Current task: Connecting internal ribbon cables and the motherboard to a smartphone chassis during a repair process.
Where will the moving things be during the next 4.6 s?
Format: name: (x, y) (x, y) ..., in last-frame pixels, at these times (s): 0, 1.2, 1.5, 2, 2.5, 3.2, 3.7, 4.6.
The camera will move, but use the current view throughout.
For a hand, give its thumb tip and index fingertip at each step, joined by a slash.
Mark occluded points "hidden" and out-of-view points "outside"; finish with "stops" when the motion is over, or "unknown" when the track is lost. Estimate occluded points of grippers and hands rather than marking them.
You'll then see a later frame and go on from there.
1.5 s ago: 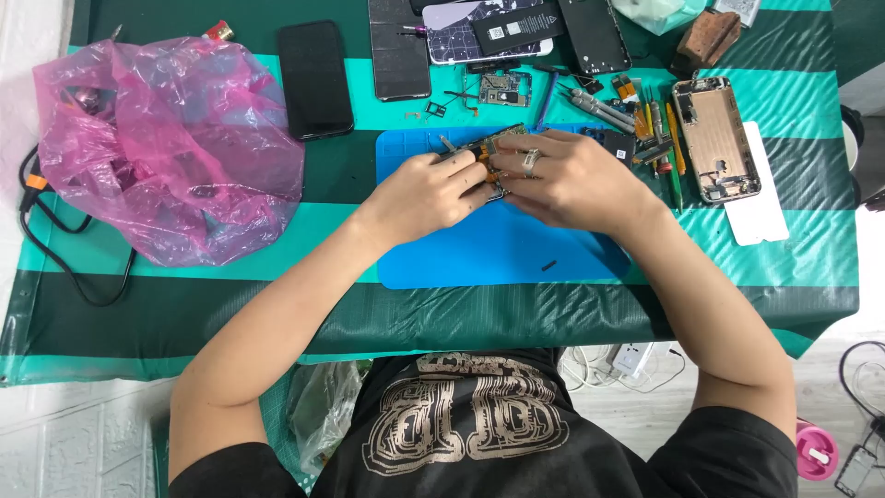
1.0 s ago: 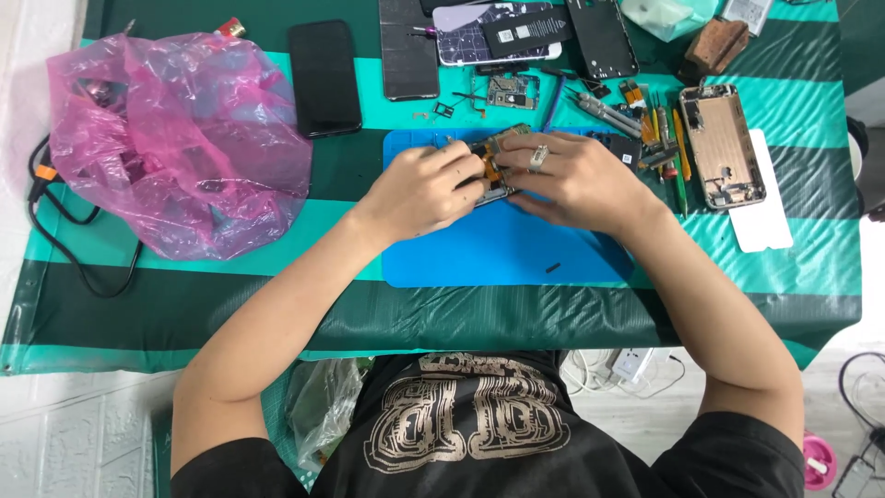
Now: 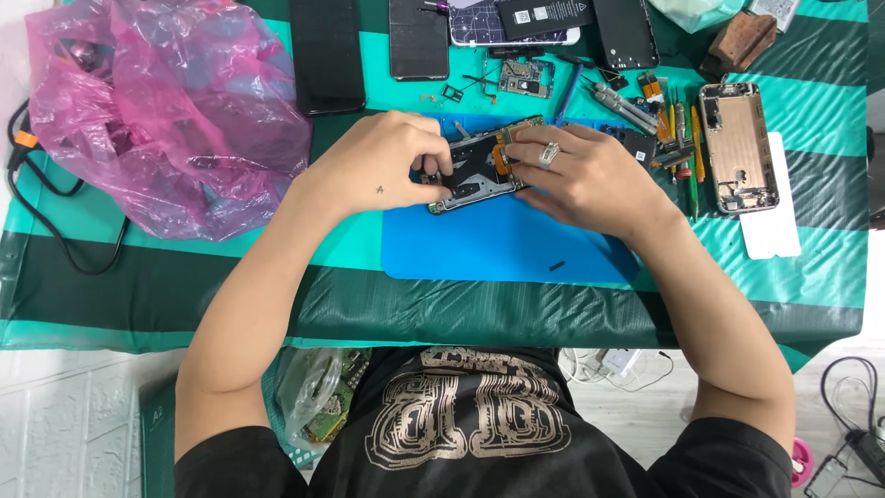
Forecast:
right hand: (518, 189)/(518, 174) (518, 186)/(522, 180) (515, 186)/(520, 180) (515, 188)/(522, 182) (514, 188)/(521, 182) (514, 189)/(520, 183) (514, 187)/(518, 182) (684, 77)/(694, 73)

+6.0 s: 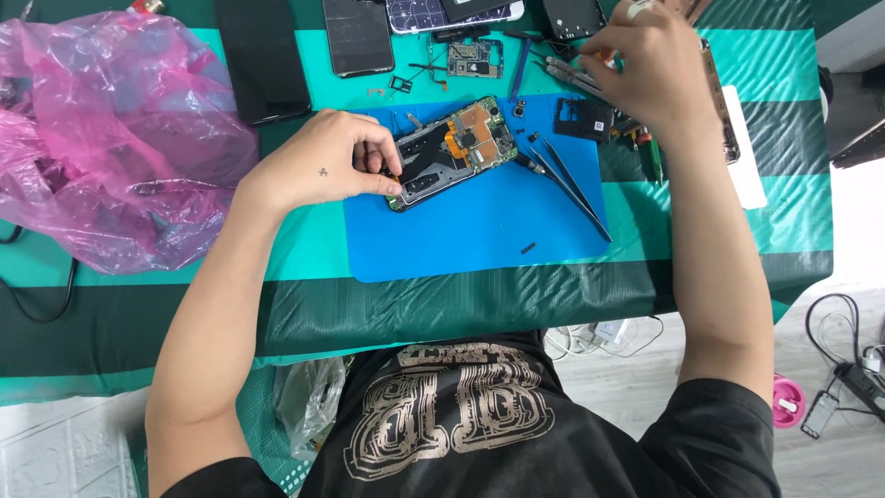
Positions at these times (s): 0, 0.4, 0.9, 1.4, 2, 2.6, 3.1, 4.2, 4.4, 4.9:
opened smartphone chassis with motherboard: (448, 154) (449, 155) (449, 154) (446, 155) (444, 156) (443, 158) (443, 158) (496, 205) (496, 205) (401, 77)
small thin black screwdriver: (534, 37) (532, 37) (538, 50) (574, 46) (541, 60) (508, 84) (512, 84) (559, 44) (557, 45) (561, 39)
small black speaker module: (564, 50) (562, 46) (566, 53) (614, 34) (579, 43) (542, 67) (547, 67) (602, 31) (603, 32) (606, 24)
left hand: (400, 196)/(397, 181) (400, 196)/(397, 181) (395, 189)/(398, 182) (397, 187)/(395, 179) (411, 143)/(402, 138) (383, 115)/(382, 92) (370, 97)/(376, 86) (482, 214)/(503, 210) (485, 216)/(496, 210) (392, 98)/(374, 73)
right hand: (584, 51)/(590, 47) (559, 56)/(569, 39) (579, 55)/(578, 46) (644, 11)/(603, 29) (620, 19)/(588, 23) (581, 44)/(555, 53) (583, 44)/(559, 49) (647, 10)/(615, 12) (645, 7)/(614, 14) (655, 8)/(622, 6)

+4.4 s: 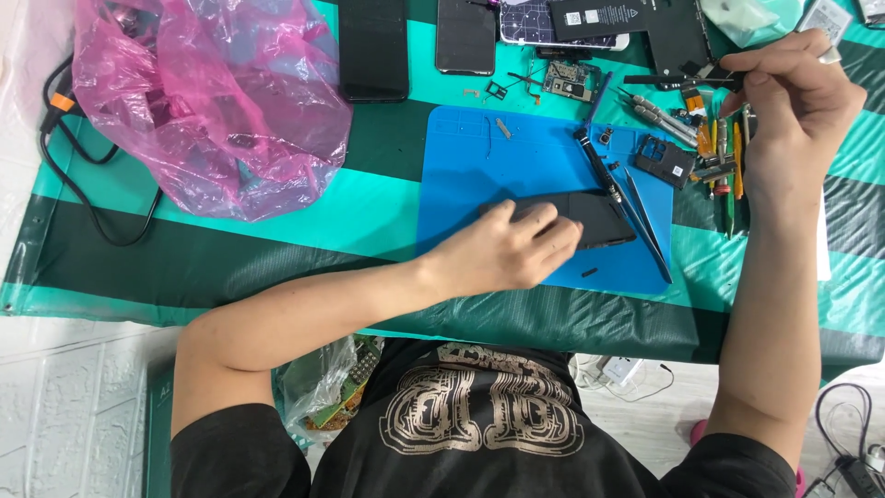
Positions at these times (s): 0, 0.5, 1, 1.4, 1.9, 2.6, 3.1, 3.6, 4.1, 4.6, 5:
opened smartphone chassis with motherboard: (570, 221) (517, 81) (531, 82) (499, 68) (531, 63) (536, 76) (530, 83) (541, 79) (536, 76) stops
small thin black screwdriver: (664, 80) (669, 75) (659, 86) (573, 161) (543, 145) (555, 167) (556, 179) (558, 190) stops
small black speaker module: (719, 76) (724, 70) (712, 79) (615, 142) (566, 138) (608, 130) (554, 157) (553, 163) (557, 165) (571, 171) (588, 193)
left hand: (556, 230)/(568, 226) (506, 99)/(490, 72) (518, 113)/(513, 72) (502, 102)/(476, 50) (530, 150)/(501, 43) (533, 178)/(509, 53) (533, 175)/(504, 61) (534, 175)/(508, 56) (539, 172)/(501, 51) (541, 175)/(498, 51) (539, 169)/(499, 59)
right hand: (758, 61)/(724, 62) (769, 64)/(735, 56) (755, 69)/(729, 64) (640, 124)/(629, 131) (599, 130)/(585, 127) (636, 116)/(624, 114) (578, 144)/(571, 140) (575, 163)/(573, 149) (553, 177)/(565, 152) (568, 177)/(581, 167) (600, 207)/(592, 202)

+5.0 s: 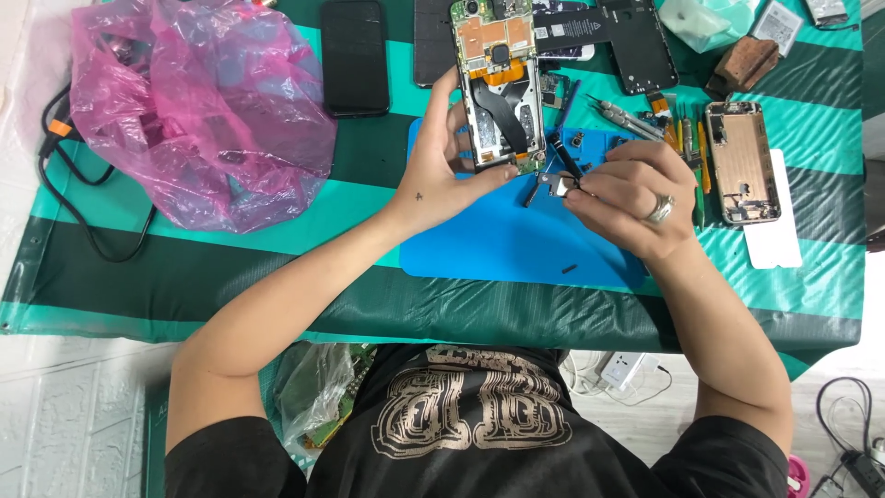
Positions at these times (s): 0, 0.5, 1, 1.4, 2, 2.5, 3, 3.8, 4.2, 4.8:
opened smartphone chassis with motherboard: (499, 83) (505, 88) (511, 96) (514, 100) (518, 106) (512, 101) (487, 86) (492, 85) (500, 87) (517, 85)
small black speaker module: (560, 185) (553, 184) (580, 160) (590, 148) (591, 132) (594, 131) (614, 135) hidden hidden hidden
left hand: (514, 166)/(471, 66) (520, 173)/(478, 69) (522, 177)/(481, 72) (523, 182)/(485, 77) (524, 184)/(488, 78) (521, 180)/(483, 74) (496, 157)/(455, 59) (502, 153)/(459, 55) (507, 157)/(464, 50) (514, 163)/(474, 55)
right hand: (572, 199)/(564, 194) (572, 193)/(564, 186) (561, 171)/(595, 165) (582, 165)/(612, 151) (582, 157)/(600, 140) (582, 149)/(603, 122) (619, 128)/(610, 127) (547, 169)/(532, 156) (536, 163)/(534, 142) (523, 170)/(536, 151)

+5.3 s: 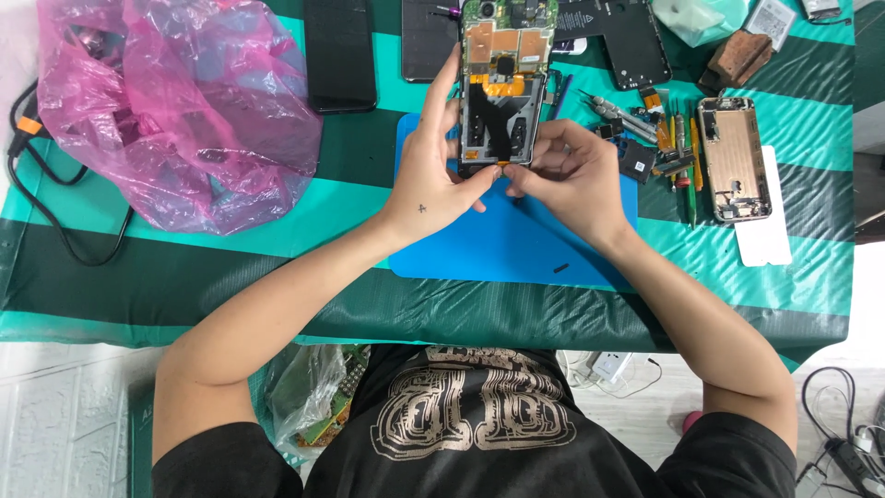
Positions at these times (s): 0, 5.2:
opened smartphone chassis with motherboard: (505, 82) (481, 94)
left hand: (504, 165)/(458, 59) (493, 169)/(444, 73)

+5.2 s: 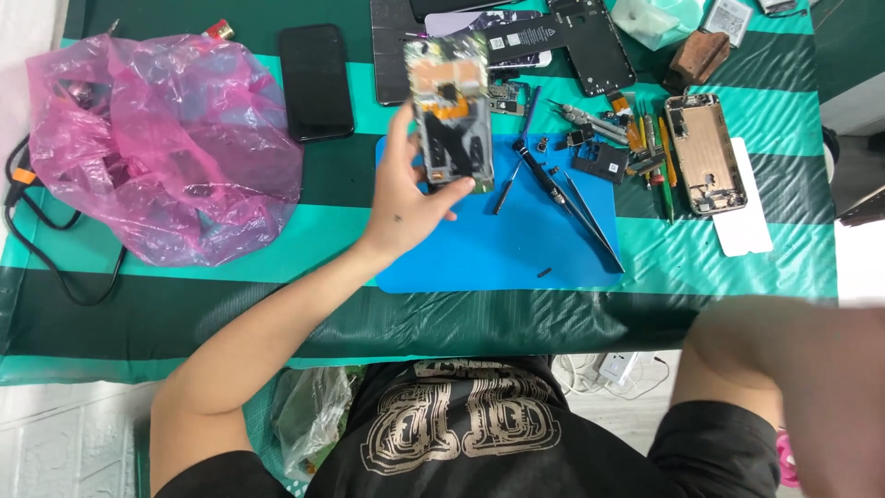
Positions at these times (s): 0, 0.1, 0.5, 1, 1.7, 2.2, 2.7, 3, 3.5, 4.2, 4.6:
opened smartphone chassis with motherboard: (449, 113) (415, 86) (376, 69) (487, 175) (456, 233) (473, 224) (472, 231) stops
small thin black screwdriver: (507, 187) (507, 187) (507, 187) (510, 183) (514, 177) (525, 172) (522, 172) (520, 171) (510, 174) (506, 171) (523, 171)
left hand: (467, 183)/(412, 97) (451, 161)/(378, 81) (395, 101)/(337, 47) (450, 169)/(463, 165) (438, 197)/(444, 217) (443, 212)/(449, 218) (438, 211)/(431, 236) (437, 188)/(436, 207) (489, 221)/(492, 219) (480, 222)/(476, 226) (482, 224)/(473, 227)

